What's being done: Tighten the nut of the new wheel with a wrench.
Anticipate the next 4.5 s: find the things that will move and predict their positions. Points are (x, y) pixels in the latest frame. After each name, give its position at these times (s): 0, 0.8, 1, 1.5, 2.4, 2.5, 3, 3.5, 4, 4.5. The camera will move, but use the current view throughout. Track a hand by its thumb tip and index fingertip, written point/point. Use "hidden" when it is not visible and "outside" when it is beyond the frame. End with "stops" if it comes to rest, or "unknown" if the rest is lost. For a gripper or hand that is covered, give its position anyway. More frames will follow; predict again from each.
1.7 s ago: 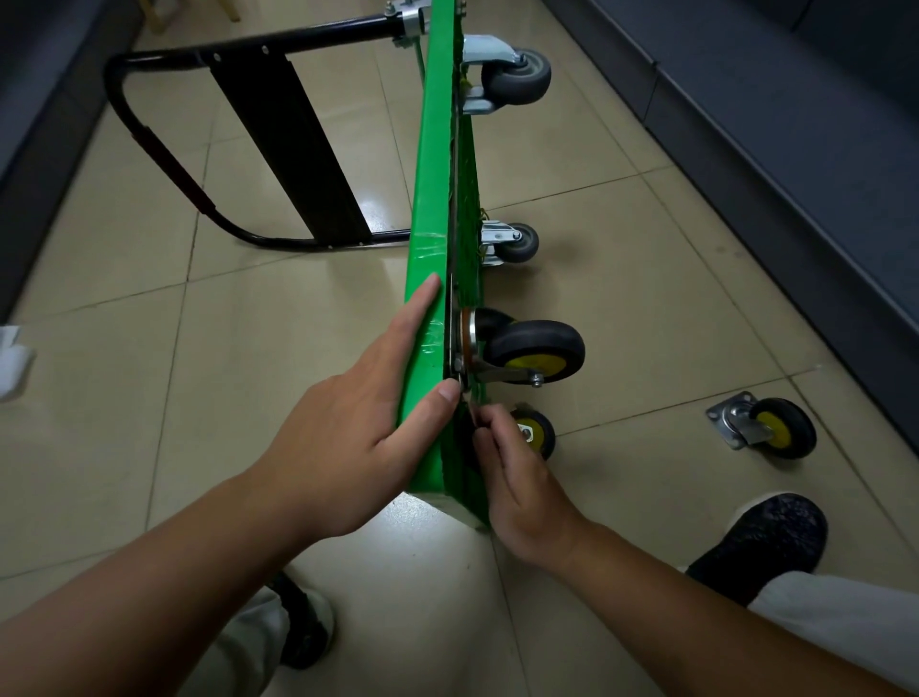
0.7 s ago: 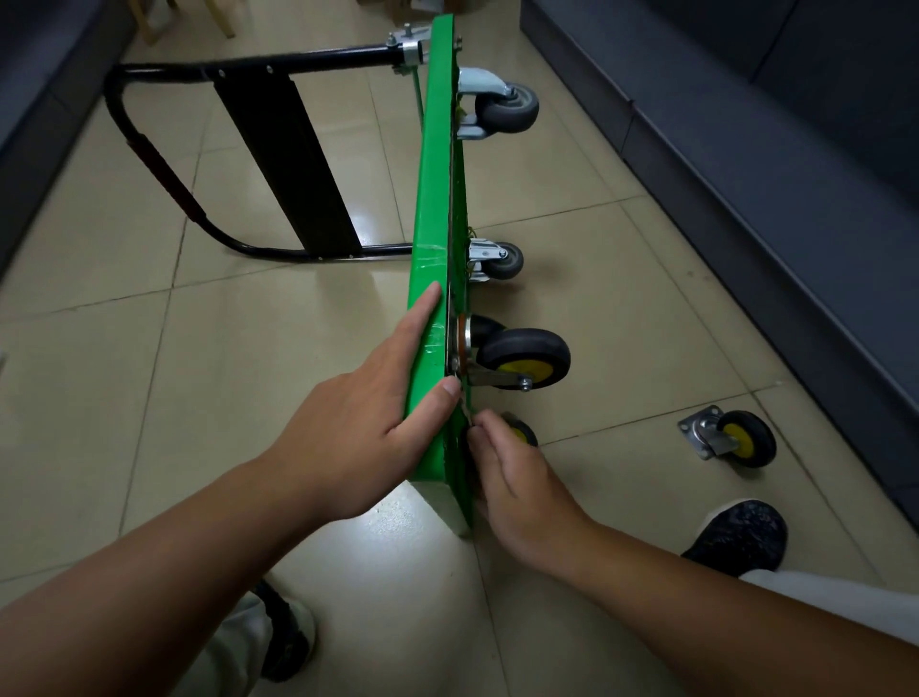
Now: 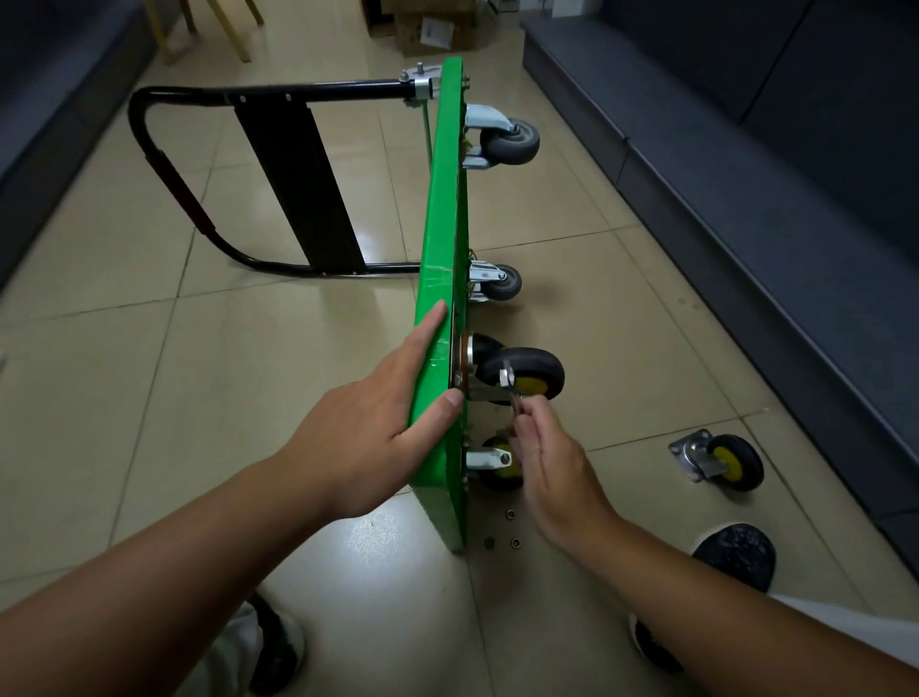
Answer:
silver wrench: (514, 402) (467, 408) (475, 462) (519, 425) (468, 406) (470, 417) (519, 465) (477, 401) (466, 413) (488, 466)
right hand: (516, 415)/(500, 430) (462, 422)/(455, 443) (459, 424)/(463, 463) (520, 439)/(517, 480) (466, 421)/(459, 439) (464, 419)/(461, 449) (496, 395)/(498, 445) (475, 411)/(468, 422) (461, 422)/(461, 445) (466, 389)/(469, 445)

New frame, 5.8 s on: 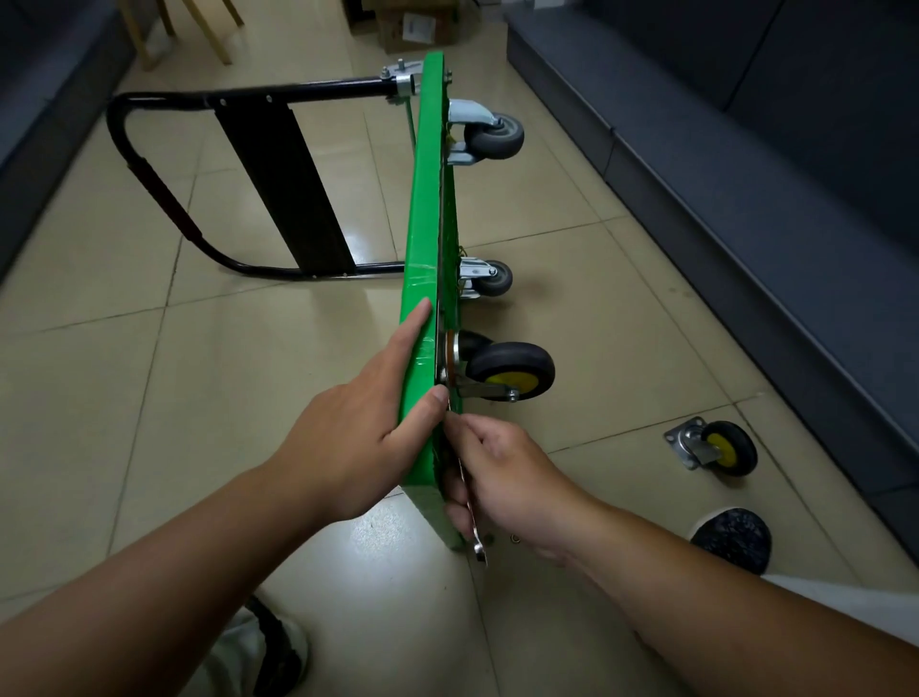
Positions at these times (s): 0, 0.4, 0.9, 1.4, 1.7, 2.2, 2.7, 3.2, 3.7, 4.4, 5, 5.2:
silver wrench: (462, 474) (494, 428) (466, 399) (461, 412) (482, 455) (507, 431) (470, 422) (456, 417) (463, 427) (503, 407) (461, 406) (455, 414)
right hand: (446, 404)/(447, 453) (493, 418)/(492, 461) (469, 405)/(459, 412) (446, 417)/(448, 445) (446, 380)/(455, 430) (509, 454)/(492, 450) (471, 435)/(467, 446) (459, 420)/(441, 430) (470, 434)/(458, 471) (509, 415)/(498, 435) (461, 420)/(451, 435) (456, 427)/(435, 442)

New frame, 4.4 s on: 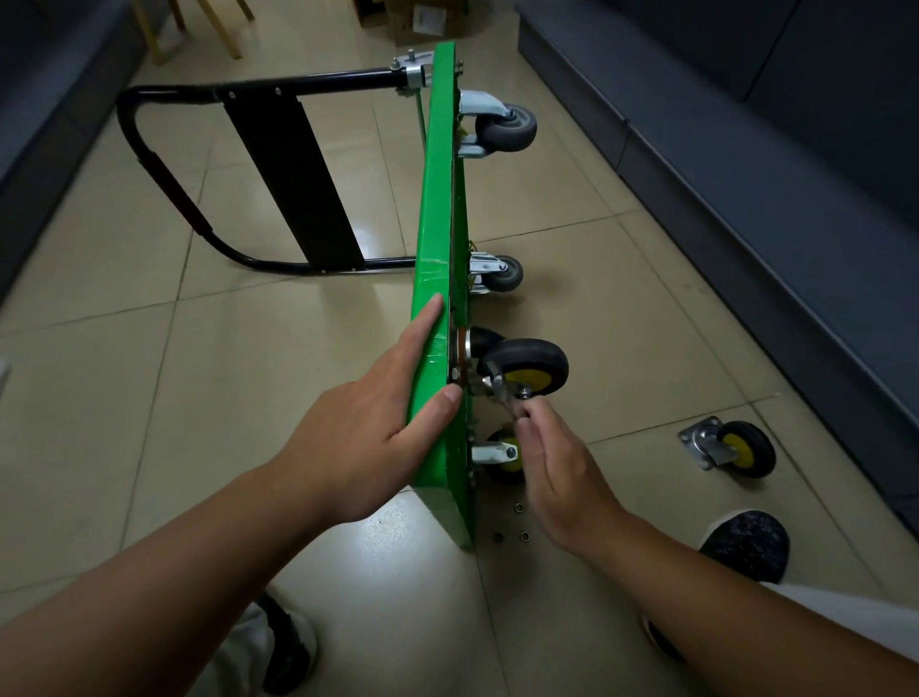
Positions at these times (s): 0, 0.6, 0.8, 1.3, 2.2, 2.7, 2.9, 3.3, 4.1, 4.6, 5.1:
silver wrench: (514, 407) (471, 405) (464, 413) (490, 482) (470, 406) (481, 462) (481, 443) (479, 398) (466, 425) (488, 420) (470, 397)
right hand: (521, 415)/(509, 435) (471, 419)/(460, 434) (466, 427)/(444, 441) (472, 420)/(483, 490) (470, 418)/(472, 441) (458, 394)/(471, 469) (480, 450)/(502, 513) (484, 400)/(484, 423) (456, 419)/(459, 475) (492, 425)/(504, 491) (479, 401)/(472, 417)

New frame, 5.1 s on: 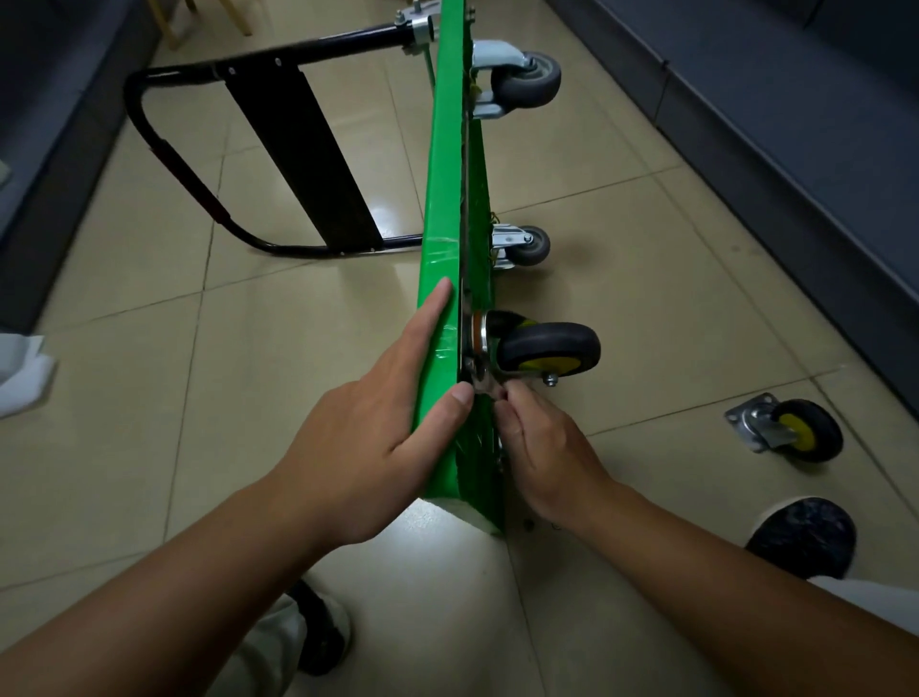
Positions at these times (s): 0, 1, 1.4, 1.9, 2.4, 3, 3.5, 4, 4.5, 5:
silver wrench: (491, 388) (523, 495) (511, 389) (483, 390) (499, 472) (515, 405) (479, 405) (500, 486) (513, 410) (492, 393)
right hand: (500, 393)/(494, 409) (490, 414)/(513, 497) (514, 397)/(509, 424) (481, 401)/(467, 408) (473, 382)/(486, 468) (529, 413)/(520, 424) (479, 419)/(464, 437) (469, 398)/(485, 480) (517, 422)/(528, 446) (493, 399)/(491, 424)

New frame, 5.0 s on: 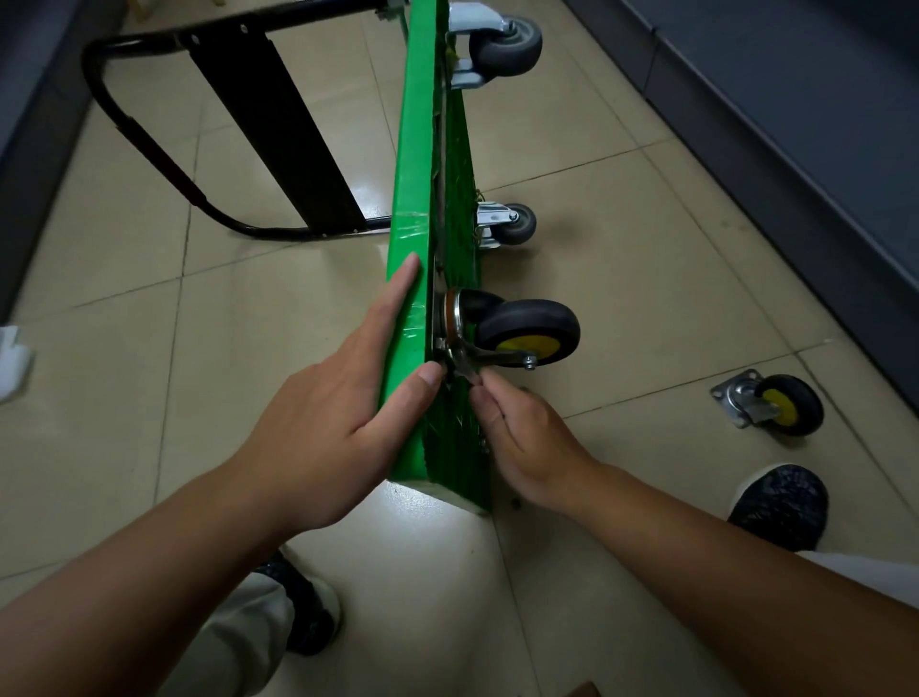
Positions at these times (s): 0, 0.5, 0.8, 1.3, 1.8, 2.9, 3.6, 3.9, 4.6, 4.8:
silver wrench: (470, 375) (453, 380) (465, 464) (485, 408) (470, 386) (499, 429) (457, 397) stops
right hand: (470, 380)/(469, 406) (451, 392)/(452, 436) (434, 384)/(454, 460) (493, 419)/(502, 456) (476, 395)/(469, 421) (504, 447)/(490, 431) (464, 414)/(450, 400) (480, 408)/(464, 396) (467, 423)/(460, 431) (471, 421)/(462, 426)

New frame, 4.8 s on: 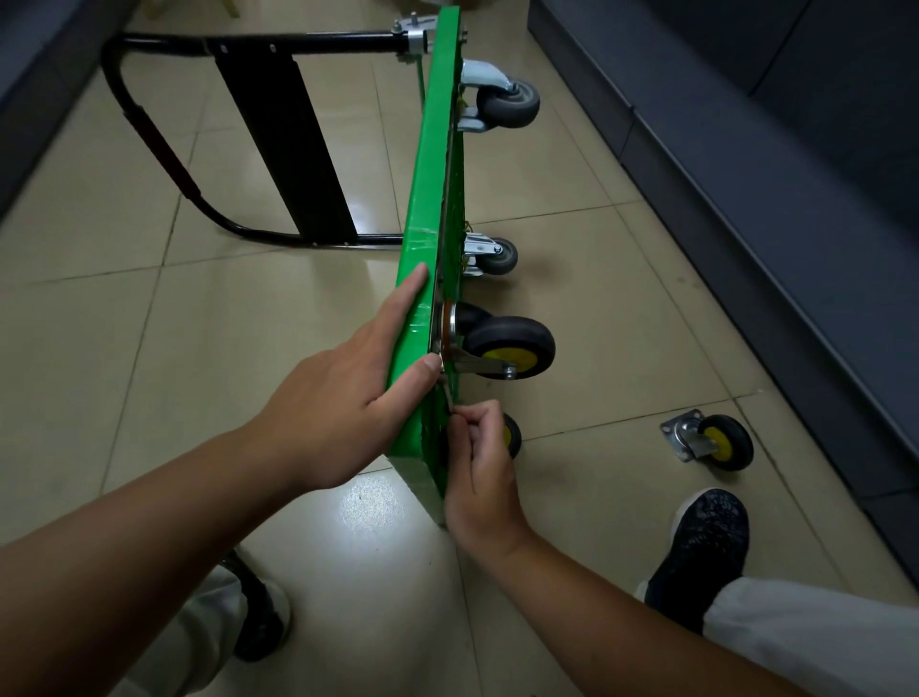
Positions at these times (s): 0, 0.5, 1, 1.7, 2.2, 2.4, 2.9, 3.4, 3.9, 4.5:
silver wrench: (449, 398) (442, 388) (452, 451) (546, 510) (547, 503) (547, 507) (552, 518) hidden hidden hidden
small metal nut: hidden hidden hidden (499, 501) (499, 501) (499, 501) (499, 501) (497, 479) (469, 380) (451, 367)
right hand: (455, 417)/(447, 421) (440, 395)/(445, 417) (434, 372)/(445, 413) (550, 540)/(545, 528) (555, 521)/(553, 519) (553, 519)/(556, 521) (508, 538)/(506, 523) (496, 493)/(500, 487) (452, 391)/(459, 383) (446, 380)/(451, 368)

